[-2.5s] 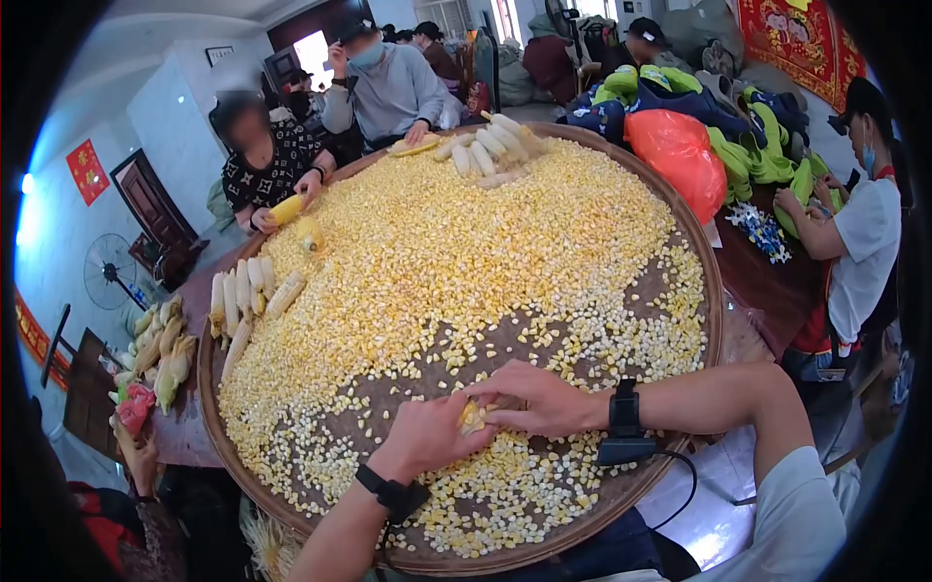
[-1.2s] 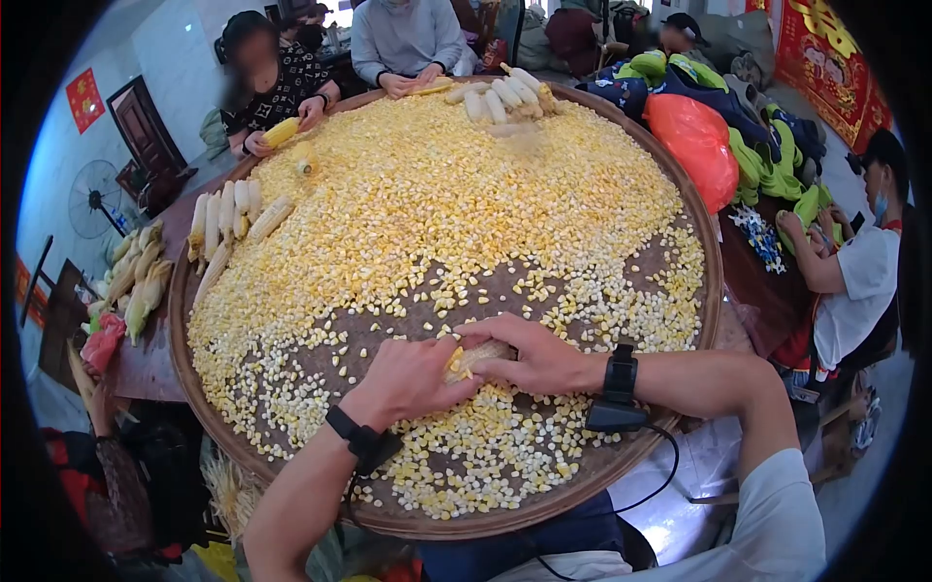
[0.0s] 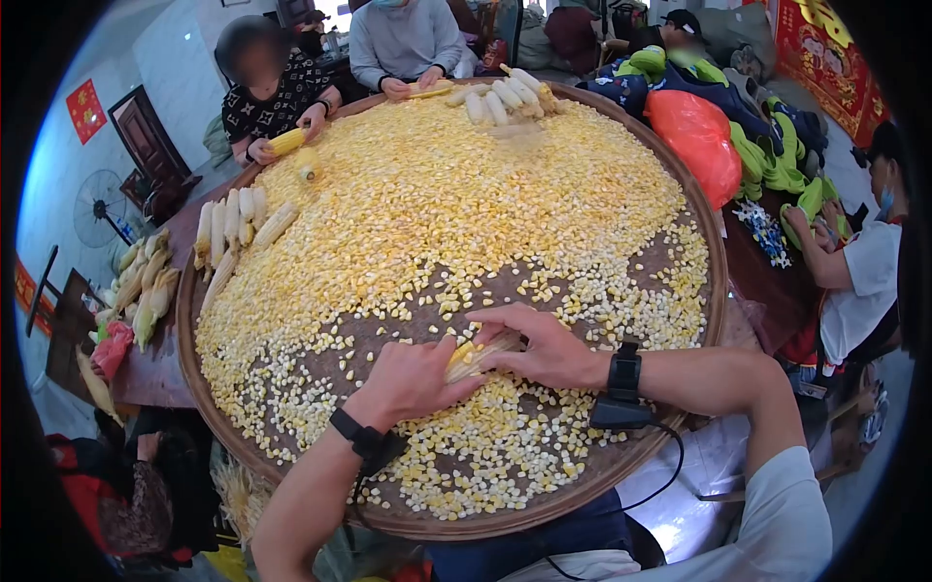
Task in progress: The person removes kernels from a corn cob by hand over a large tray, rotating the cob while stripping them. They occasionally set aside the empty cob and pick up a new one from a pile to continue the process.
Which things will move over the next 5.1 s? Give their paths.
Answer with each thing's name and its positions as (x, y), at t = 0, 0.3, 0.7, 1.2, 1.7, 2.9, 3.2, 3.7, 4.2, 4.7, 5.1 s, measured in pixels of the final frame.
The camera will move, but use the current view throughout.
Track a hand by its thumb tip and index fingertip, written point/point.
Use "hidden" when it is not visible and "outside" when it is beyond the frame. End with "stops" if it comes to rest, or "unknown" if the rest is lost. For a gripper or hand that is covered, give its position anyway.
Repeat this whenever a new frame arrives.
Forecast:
left hand: (481, 382)/(443, 357) (482, 380)/(442, 354) (483, 383)/(440, 359) (480, 382)/(440, 358) (482, 380)/(441, 358) (491, 384)/(454, 358) (492, 385)/(452, 357) (489, 385)/(462, 345) (487, 384)/(453, 355) stops
right hand: (487, 364)/(467, 316) (486, 363)/(463, 313) (489, 365)/(464, 317) (491, 362)/(468, 320) (486, 369)/(466, 312) (488, 365)/(469, 324) (488, 366)/(476, 333) (488, 368)/(471, 340) (487, 381)/(463, 348) (486, 370)/(465, 326) (485, 372)/(468, 349)

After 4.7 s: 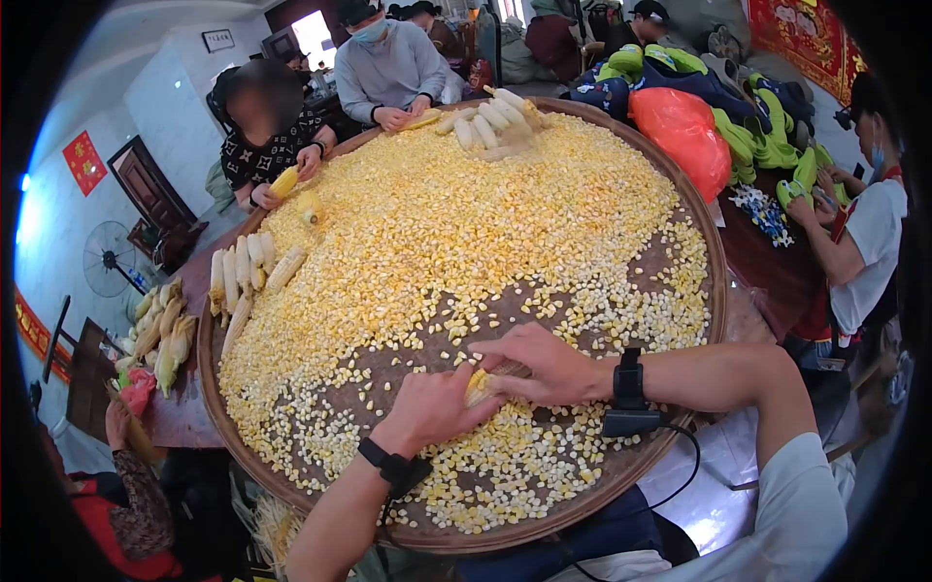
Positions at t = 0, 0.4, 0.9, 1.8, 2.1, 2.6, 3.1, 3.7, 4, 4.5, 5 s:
right hand: (496, 389)/(471, 349) (495, 391)/(477, 371) (496, 390)/(484, 366) (495, 391)/(470, 345) (495, 388)/(471, 347) (499, 393)/(467, 357) (498, 393)/(468, 348) (498, 396)/(468, 361) (500, 392)/(468, 362) (499, 394)/(466, 374) (499, 384)/(466, 351)

